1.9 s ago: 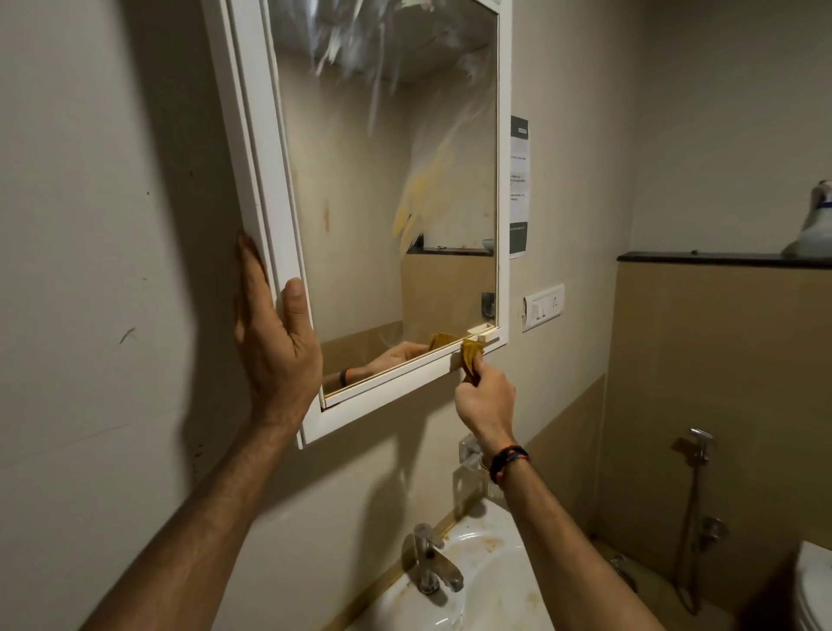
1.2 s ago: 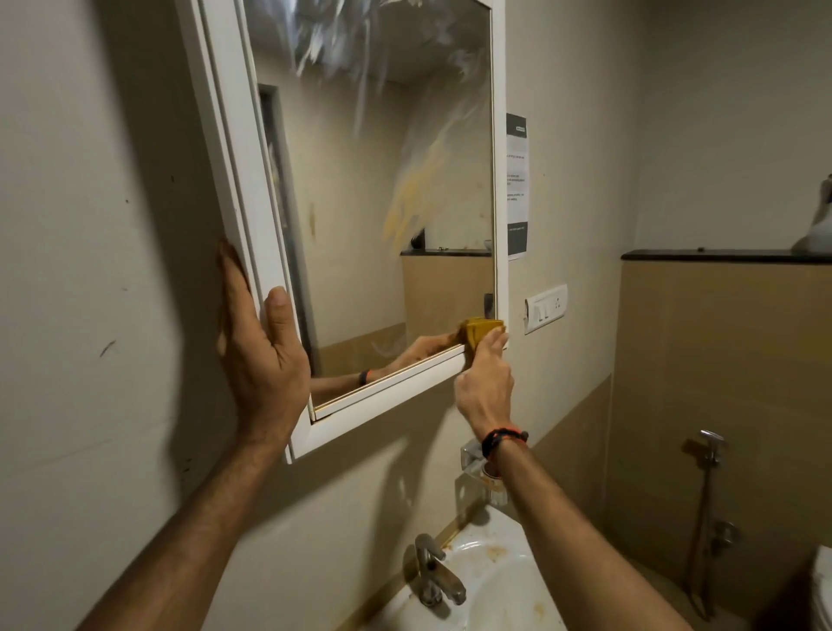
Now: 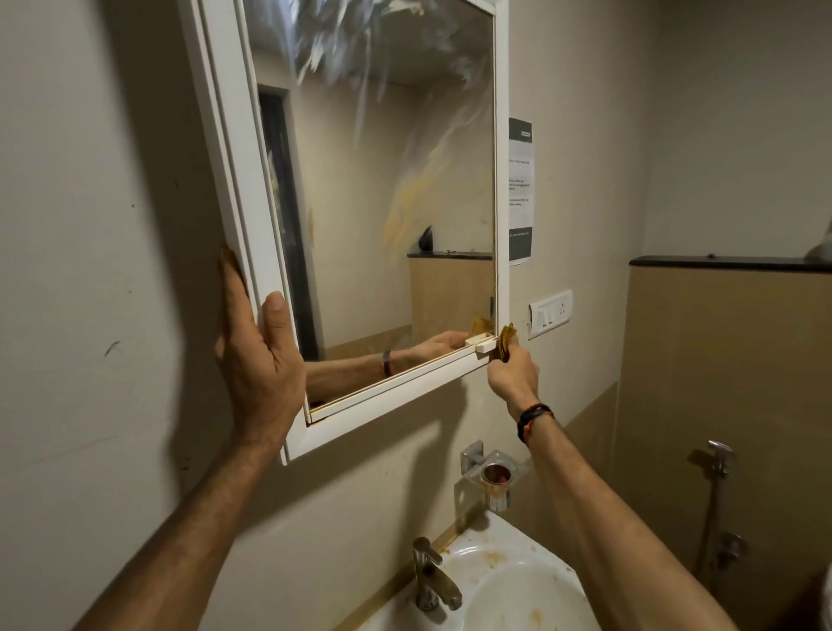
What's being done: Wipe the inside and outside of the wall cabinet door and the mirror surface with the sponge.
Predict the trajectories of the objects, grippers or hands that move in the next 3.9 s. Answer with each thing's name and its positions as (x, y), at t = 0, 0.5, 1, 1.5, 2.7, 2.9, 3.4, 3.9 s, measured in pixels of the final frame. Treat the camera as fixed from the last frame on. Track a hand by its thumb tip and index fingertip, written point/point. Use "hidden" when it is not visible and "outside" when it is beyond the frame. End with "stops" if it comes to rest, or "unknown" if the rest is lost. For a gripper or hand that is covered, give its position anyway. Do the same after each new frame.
folded yellow sponge cloth: (507, 342) (523, 311) (499, 302) (496, 256) (495, 138) (494, 83) (492, 70) (493, 41)
left hand: (268, 295)/(225, 258) (266, 293)/(221, 253) (268, 265)/(217, 223) (270, 223)/(212, 182) (263, 33)/outside outside outside outside
right hand: (499, 368)/(502, 337) (512, 334)/(524, 306) (496, 329)/(513, 290) (495, 295)/(510, 243) (496, 179)/(509, 118) (503, 126)/(506, 71) (503, 115)/(510, 46) (500, 87)/(507, 17)

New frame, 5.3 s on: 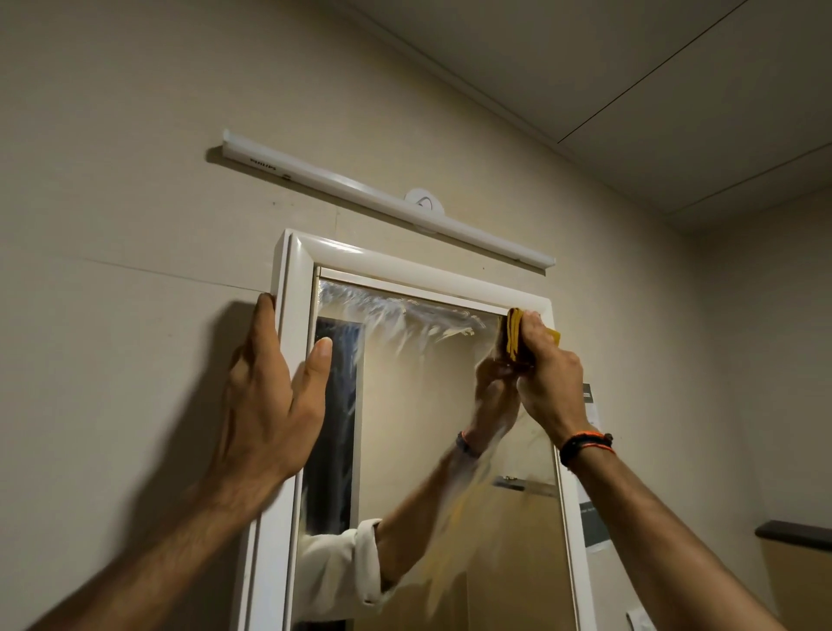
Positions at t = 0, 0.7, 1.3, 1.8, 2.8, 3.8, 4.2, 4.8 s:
folded yellow sponge cloth: (526, 337) (372, 314) (441, 329) (504, 335) (357, 366) (462, 384) (343, 383) (491, 400)
left hand: (325, 344)/(272, 292) (304, 334)/(266, 287) (303, 337)/(267, 288) (304, 337)/(267, 290) (285, 394)/(257, 334) (287, 419)/(257, 356) (279, 423)/(256, 359) (275, 471)/(251, 398)
right hand: (529, 370)/(523, 312) (357, 333)/(371, 279) (437, 345)/(440, 299) (505, 373)/(503, 313) (344, 400)/(357, 335) (460, 419)/(463, 355) (312, 414)/(339, 347) (499, 436)/(494, 372)

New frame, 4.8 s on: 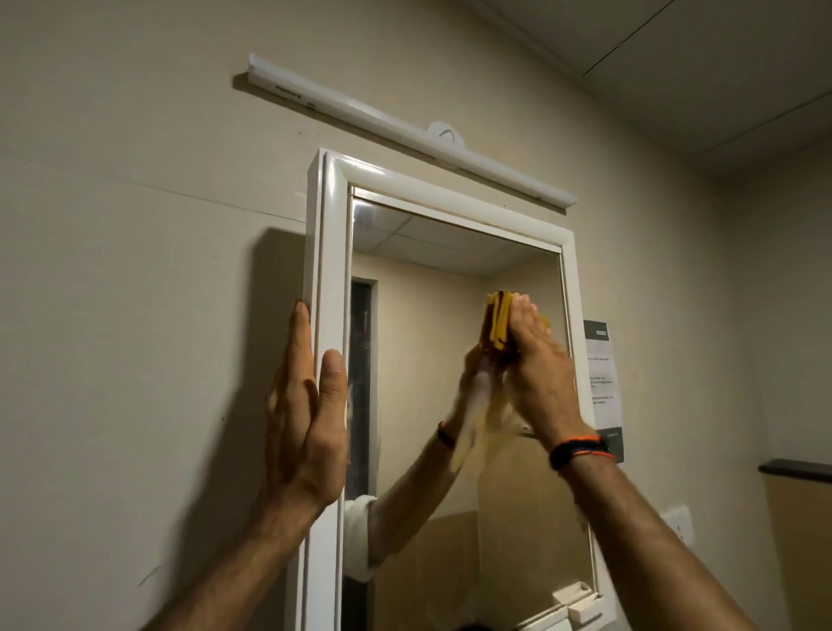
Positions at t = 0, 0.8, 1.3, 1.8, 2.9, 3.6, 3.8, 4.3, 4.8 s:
folded yellow sponge cloth: (514, 321) (487, 351) (372, 364) (500, 360) (373, 385) (526, 401) (557, 397) (503, 423) (381, 446)
left hand: (328, 358)/(299, 301) (330, 373)/(299, 317) (320, 389)/(299, 331) (323, 401)/(297, 341) (321, 401)/(295, 344) (322, 443)/(295, 379) stops
right hand: (521, 354)/(517, 295) (484, 377)/(490, 319) (342, 399)/(362, 340) (501, 387)/(506, 334) (338, 414)/(364, 354) (536, 438)/(533, 374) (561, 438)/(563, 372) (497, 457)/(508, 394) (341, 493)/(367, 419)

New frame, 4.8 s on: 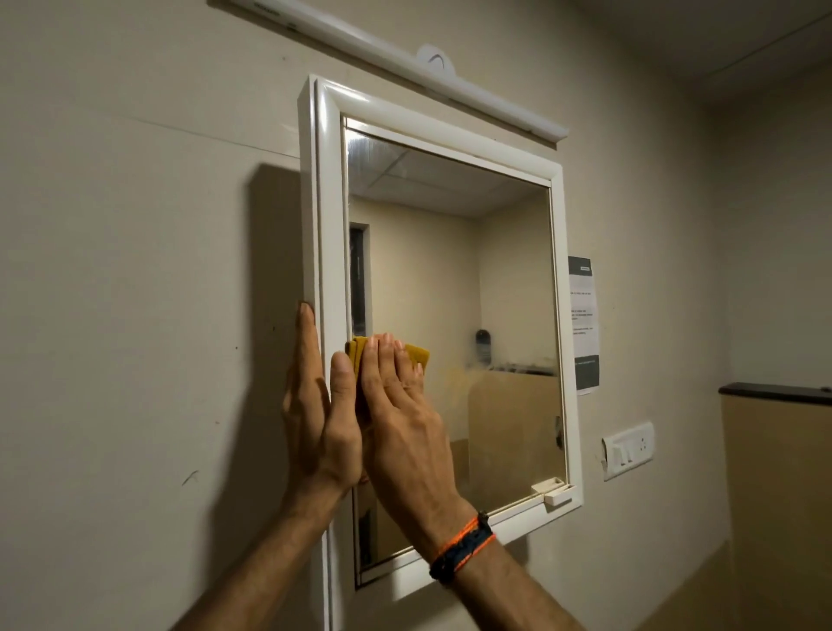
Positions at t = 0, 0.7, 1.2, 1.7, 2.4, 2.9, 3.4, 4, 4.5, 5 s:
folded yellow sponge cloth: (385, 363) (434, 392) (545, 386) (475, 395) (400, 450) (543, 409) (504, 450) (387, 482) (462, 503) (550, 440)
left hand: (335, 356)/(305, 307) (334, 395)/(306, 342) (336, 396)/(308, 342) (342, 397)/(309, 343) (334, 438)/(309, 384) (337, 441)/(310, 386) (340, 463)/(311, 407) (335, 469)/(309, 414) (341, 494)/(312, 437) (339, 494)/(310, 437)
right hand: (353, 401)/(371, 342) (429, 420)/(433, 365) (546, 426)/(553, 363) (470, 428)/(486, 365) (393, 487)/(397, 422) (547, 450)/(552, 386) (507, 497)/(517, 420) (355, 539)/(367, 473) (459, 539)/(473, 471) (540, 474)/(565, 428)

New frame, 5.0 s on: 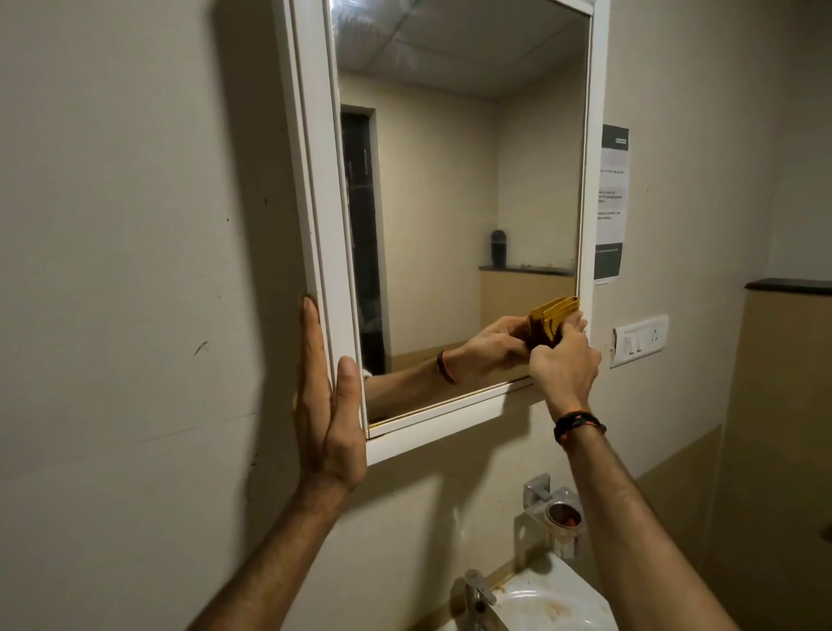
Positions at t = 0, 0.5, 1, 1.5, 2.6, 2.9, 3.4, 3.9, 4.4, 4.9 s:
folded yellow sponge cloth: (560, 321) (453, 366) (381, 405) (501, 403) (534, 390) (522, 376) (462, 359) (443, 369) (472, 369) (490, 333)
left hand: (342, 357)/(310, 306) (342, 357)/(310, 303) (336, 356)/(312, 307) (333, 365)/(312, 311) (341, 365)/(313, 313) (343, 361)/(310, 312) (374, 339)/(345, 289) (439, 350)/(396, 310) (451, 400)/(468, 360) (333, 334)/(300, 273)
right hand: (547, 353)/(577, 310) (453, 408)/(475, 337) (375, 470)/(368, 377) (508, 433)/(487, 384) (545, 414)/(546, 368) (529, 408)/(514, 376) (460, 353)/(453, 342) (450, 359)/(464, 352) (472, 372)/(455, 346) (491, 372)/(498, 315)

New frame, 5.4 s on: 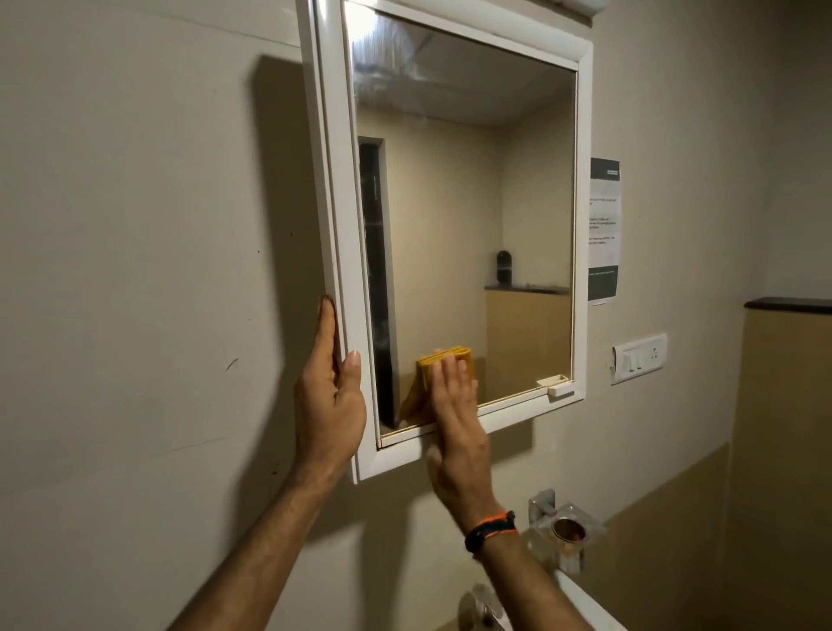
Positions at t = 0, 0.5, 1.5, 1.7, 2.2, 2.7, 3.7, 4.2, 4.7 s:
folded yellow sponge cloth: (446, 371) (562, 327) (510, 276) (558, 262) (400, 242) (488, 188) (383, 119) (563, 105) (378, 42)
left hand: (350, 353)/(323, 301) (342, 297)/(317, 255) (341, 235)/(312, 190) (337, 220)/(309, 174) (333, 200)/(306, 159) (333, 154)/(302, 110) (331, 98)/(299, 55) (321, 57)/(292, 6) (319, 59)/(295, 11)
right hand: (438, 419)/(442, 360) (545, 334)/(569, 307) (497, 326)/(508, 261) (550, 286)/(567, 240) (381, 285)/(386, 219) (484, 242)/(486, 173) (382, 170)/(368, 106) (553, 140)/(567, 83) (346, 77)/(342, 7)

